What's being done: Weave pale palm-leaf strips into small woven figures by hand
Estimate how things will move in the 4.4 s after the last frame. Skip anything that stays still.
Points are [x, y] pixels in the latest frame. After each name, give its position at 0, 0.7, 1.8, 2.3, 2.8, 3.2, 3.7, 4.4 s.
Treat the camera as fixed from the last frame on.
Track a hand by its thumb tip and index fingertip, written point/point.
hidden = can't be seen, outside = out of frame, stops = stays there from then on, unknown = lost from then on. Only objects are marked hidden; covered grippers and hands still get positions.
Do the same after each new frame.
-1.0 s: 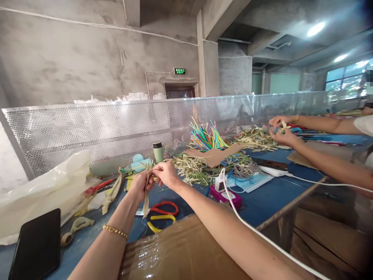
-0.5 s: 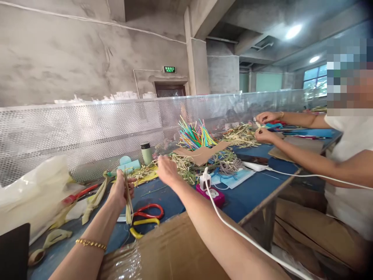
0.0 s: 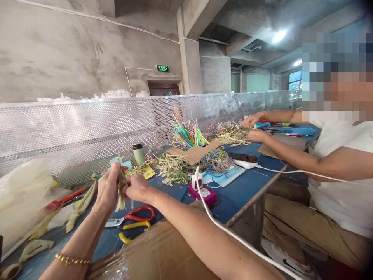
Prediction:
bunch of pale palm-leaf strips: [121, 184] [117, 179] [131, 155] [134, 160] [135, 164] [129, 166] [130, 164] [127, 164]
scissors with red and yellow handles: [132, 222] [127, 222] [158, 191] stops
right hand: [124, 191]/[125, 195] [124, 226]/[130, 217] [130, 162]/[132, 168] [133, 166]/[141, 173] [137, 162]/[140, 169] [143, 161]/[144, 165] [131, 167]/[134, 167] [132, 168]/[133, 173]

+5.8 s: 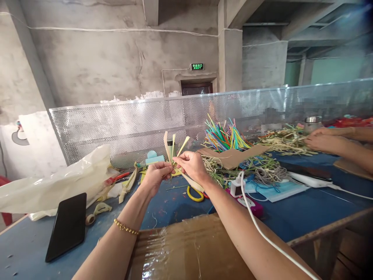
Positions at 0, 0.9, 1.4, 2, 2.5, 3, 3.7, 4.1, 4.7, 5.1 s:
right hand: [172, 157]/[178, 163] [180, 149]/[185, 154] [185, 146]/[189, 149] [173, 152]/[179, 156] [172, 154]/[179, 158] [172, 156]/[178, 158] [176, 156]/[182, 157] [178, 156]/[184, 157] [178, 157]/[183, 159] [178, 154]/[176, 152]

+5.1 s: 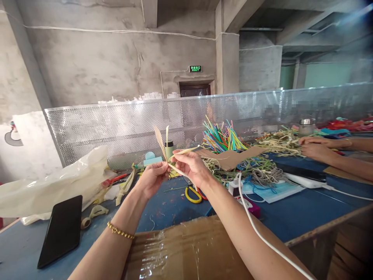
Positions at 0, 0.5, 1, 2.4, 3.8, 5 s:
left hand: [172, 166]/[170, 169] [175, 167]/[171, 173] [175, 164]/[173, 168] [172, 164]/[169, 166] [166, 160]/[163, 164] [177, 168]/[175, 171]
right hand: [176, 156]/[174, 153] [176, 159]/[177, 161] stops

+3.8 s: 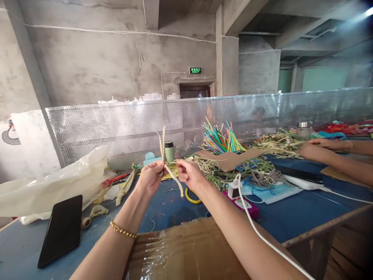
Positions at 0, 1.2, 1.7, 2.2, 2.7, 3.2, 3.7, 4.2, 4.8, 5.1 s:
bunch of pale palm-leaf strips: [166, 162] [175, 161] [178, 166] stops
left hand: [167, 161]/[164, 165] [178, 169]/[176, 172] [178, 170]/[176, 175] [177, 171]/[175, 175] [176, 171]/[175, 173] [177, 168]/[174, 173] [176, 171]/[176, 175] stops
right hand: [176, 161]/[179, 166] [174, 158]/[178, 163] [187, 150]/[187, 153] [181, 163]/[181, 158] [177, 166]/[178, 164] [176, 167]/[177, 166] [178, 167]/[177, 161] [178, 169]/[176, 162] [178, 163]/[179, 164] [182, 159]/[183, 161]

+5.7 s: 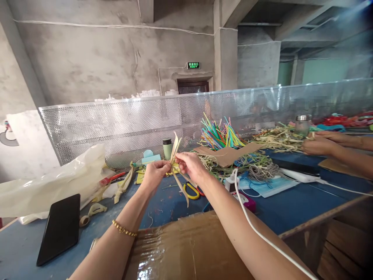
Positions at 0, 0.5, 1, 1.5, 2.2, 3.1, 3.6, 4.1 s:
right hand: [176, 155]/[177, 158] [175, 161]/[177, 164] [174, 162]/[176, 164] [172, 162]/[173, 163] [172, 163]/[175, 167] [179, 153]/[180, 157] [190, 144]/[187, 152] [167, 156]/[170, 164]

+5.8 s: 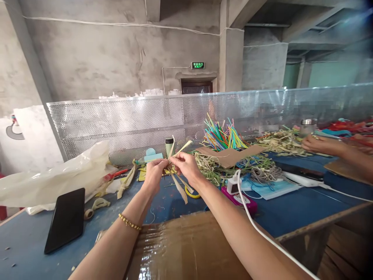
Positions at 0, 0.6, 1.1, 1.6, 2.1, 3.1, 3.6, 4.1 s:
left hand: [170, 161]/[171, 165] [173, 161]/[175, 167] [172, 160]/[172, 166] [174, 159]/[173, 167] [178, 159]/[176, 168] [181, 165]/[179, 170] [170, 157]/[169, 161] [173, 158]/[173, 162]
right hand: [169, 158]/[173, 162] [173, 155]/[176, 160] [172, 155]/[174, 160] [179, 151]/[181, 157] [177, 150]/[182, 160] [188, 145]/[193, 152] [172, 156]/[175, 164] [169, 164]/[174, 169]

